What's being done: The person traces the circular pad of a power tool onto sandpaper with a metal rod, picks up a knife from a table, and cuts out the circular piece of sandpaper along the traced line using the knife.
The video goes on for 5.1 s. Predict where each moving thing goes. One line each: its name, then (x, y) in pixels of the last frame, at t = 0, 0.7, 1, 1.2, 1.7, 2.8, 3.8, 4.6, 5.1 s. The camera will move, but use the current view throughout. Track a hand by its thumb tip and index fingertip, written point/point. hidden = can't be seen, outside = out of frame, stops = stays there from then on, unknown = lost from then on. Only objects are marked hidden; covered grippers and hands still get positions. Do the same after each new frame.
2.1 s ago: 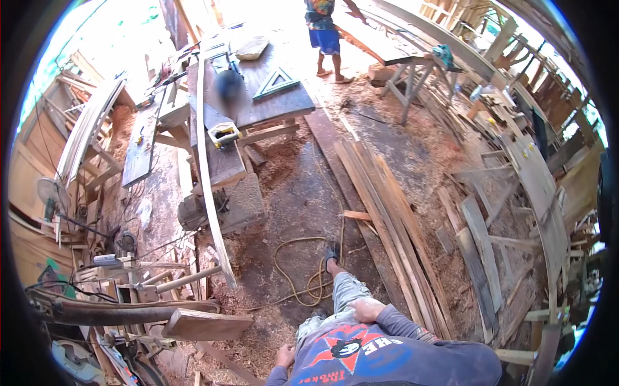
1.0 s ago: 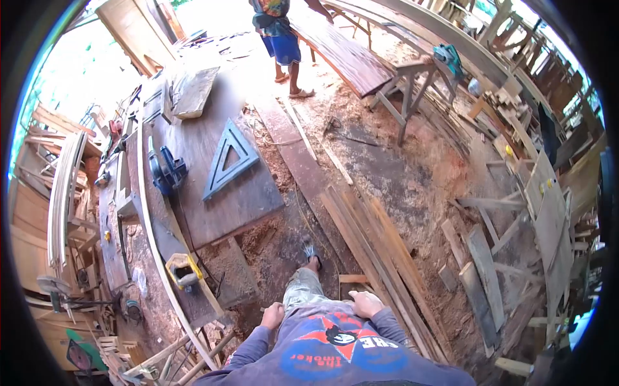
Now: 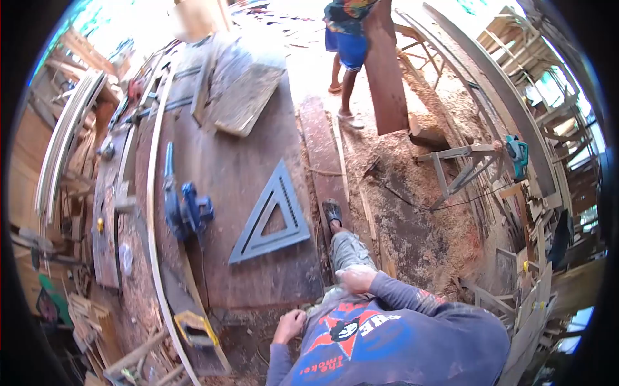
left hand: (304, 314)/(303, 315) (304, 210)/(286, 207) (325, 202)/(306, 202) (326, 196)/(307, 195) (335, 170)/(315, 167) (310, 223)/(288, 210) (308, 225)/(293, 211) (321, 177)/(314, 175) (353, 144)/(345, 146)
right hand: (344, 283)/(346, 279) (400, 143)/(400, 144) (426, 160)/(427, 162) (418, 171)/(417, 174) (425, 164)/(425, 166) (384, 61)/(385, 60) (403, 19)/(407, 13) (434, 138)/(437, 143) (449, 136)/(452, 142)

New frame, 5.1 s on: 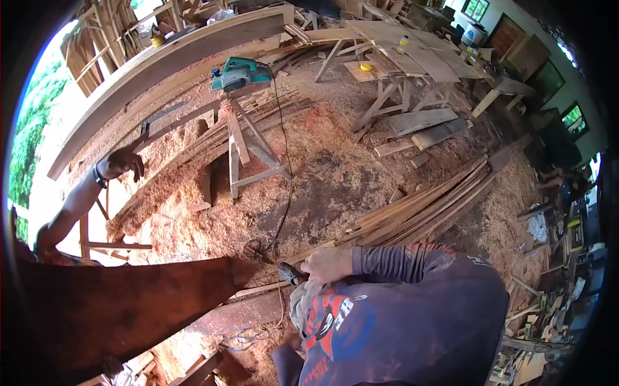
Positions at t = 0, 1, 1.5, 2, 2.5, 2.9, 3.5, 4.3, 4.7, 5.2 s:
left hand: (292, 329)/(292, 331) (310, 200)/(308, 204) (327, 111)/(327, 114) (337, 135)/(336, 136) (343, 141)/(343, 145) (271, 92)/(270, 97) (220, 90)/(218, 89) (428, 108)/(423, 110) (456, 128)/(450, 128) (498, 127)/(494, 127)
right hand: (313, 283)/(314, 272) (387, 157)/(386, 161) (395, 83)/(399, 80) (382, 65)/(385, 60) (367, 66)/(367, 65) (352, 57)/(351, 56) (362, 77)/(365, 79) (423, 108)/(429, 102) (436, 200)/(436, 202) (473, 190)/(471, 195)

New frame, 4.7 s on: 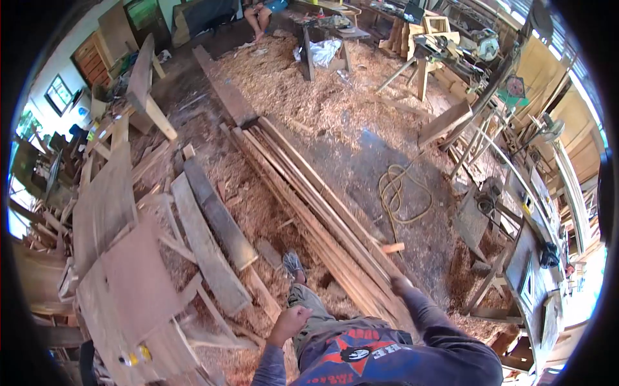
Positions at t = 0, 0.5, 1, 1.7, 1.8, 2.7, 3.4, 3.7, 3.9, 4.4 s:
angle grinder with round black pad: hidden hidden hidden hidden hidden (343, 14) (338, 23) (338, 26) (340, 21) (342, 20)
left hand: (312, 310)/(307, 315) (245, 156)/(241, 161) (344, 76)/(343, 80) (350, 52)/(347, 55) (346, 46)/(343, 48) (327, 16)/(325, 18) (319, 19)/(322, 21) (317, 22)/(320, 25) (320, 18)/(322, 21) (322, 17)/(325, 19)
right hand: (392, 288)/(392, 287) (408, 258)/(412, 259) (395, 162)/(395, 165) (370, 107)/(363, 115) (349, 95)/(343, 104) (372, 50)/(373, 53) (353, 26)/(355, 28) (352, 27)/(354, 29) (352, 28)/(355, 29) (355, 32)/(357, 34)

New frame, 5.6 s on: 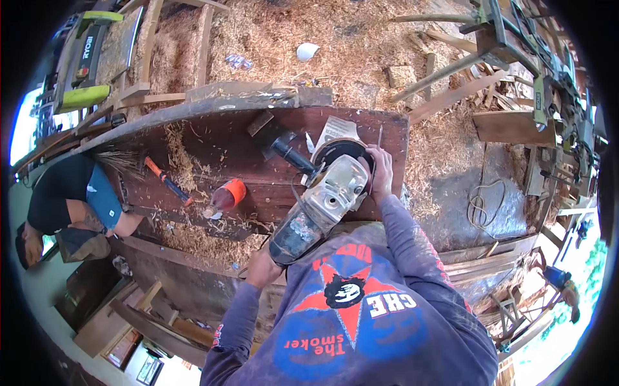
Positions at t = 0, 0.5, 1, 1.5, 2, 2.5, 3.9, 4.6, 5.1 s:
thin metal rod: (380, 135) (380, 135) (380, 135) (424, 179) (380, 226) (361, 213) (361, 212) hidden hidden
angle grinder with round black pad: (324, 201) (326, 201) (325, 203) (326, 207) (317, 200) (319, 202) (321, 204) (325, 214) (322, 209)
left hand: (288, 259)/(279, 244) (281, 258)/(278, 246) (284, 261)/(282, 249) (290, 260)/(286, 245) (282, 260)/(283, 248) (285, 261)/(282, 244) (287, 261)/(282, 243) (300, 266)/(290, 248) (289, 264)/(283, 243)
right hand: (359, 160)/(368, 149) (359, 161)/(370, 150) (360, 162)/(370, 153) (424, 177)/(426, 172) (371, 231)/(368, 224) (360, 219)/(355, 210) (360, 216)/(357, 210) (381, 179)/(381, 177) (353, 222)/(350, 215)

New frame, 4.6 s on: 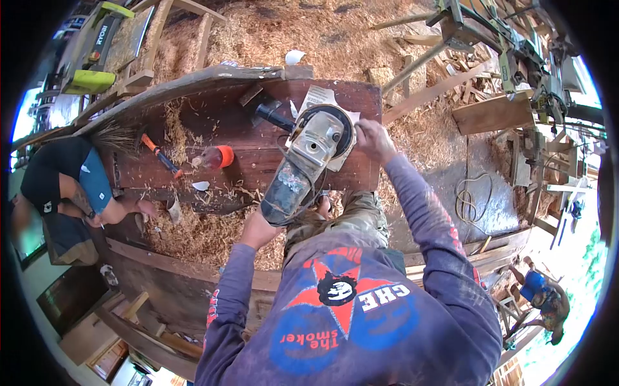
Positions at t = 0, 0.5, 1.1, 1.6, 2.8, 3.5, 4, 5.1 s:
thin metal rod: hidden hidden (342, 160) (370, 137) hidden (457, 171) (368, 83) hidden
angle grinder with round black pad: (307, 160) (303, 158) (301, 158) (306, 161) (320, 168) (306, 159) (321, 166) (337, 169)
left hand: (283, 221)/(274, 205) (272, 221)/(267, 201) (268, 218)/(264, 199) (276, 224)/(268, 204) (324, 232)/(310, 225) (286, 226)/(283, 215) (310, 232)/(299, 224) (353, 235)/(339, 232)
right hand: (358, 128)/(357, 127) (334, 173)/(331, 166) (335, 162)/(337, 162) (359, 140)/(363, 139) (353, 111)/(353, 110) (444, 164)/(445, 165) (349, 88)/(351, 87) (307, 103)/(306, 103)

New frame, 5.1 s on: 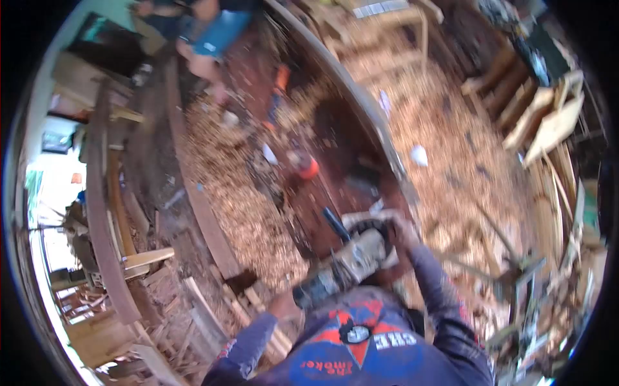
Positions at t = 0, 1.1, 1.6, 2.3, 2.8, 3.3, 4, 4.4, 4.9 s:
thin metal rod: hidden (360, 217) (381, 216) hidden hidden (347, 276) (372, 290) (419, 258) (336, 211)
angle grinder with round black pad: (345, 267) (360, 278) (361, 276) (348, 268) (341, 244) (340, 237) (338, 242) (336, 261) (360, 280)
left hand: (301, 308)/(297, 295) (334, 329)/(328, 325) (337, 324)/(324, 314) (312, 306)/(303, 291) (281, 248)/(288, 234) (283, 231)/(293, 216) (277, 239)/(289, 226) (284, 283)/(283, 269) (338, 325)/(331, 320)
right hand: (388, 224)/(388, 222) (350, 226)/(349, 224) (368, 221)/(369, 219) (393, 240)/(397, 239) (372, 278)/(375, 279) (344, 269)/(347, 266) (367, 281)/(370, 280) (403, 251)/(406, 247) (333, 216)/(330, 213)

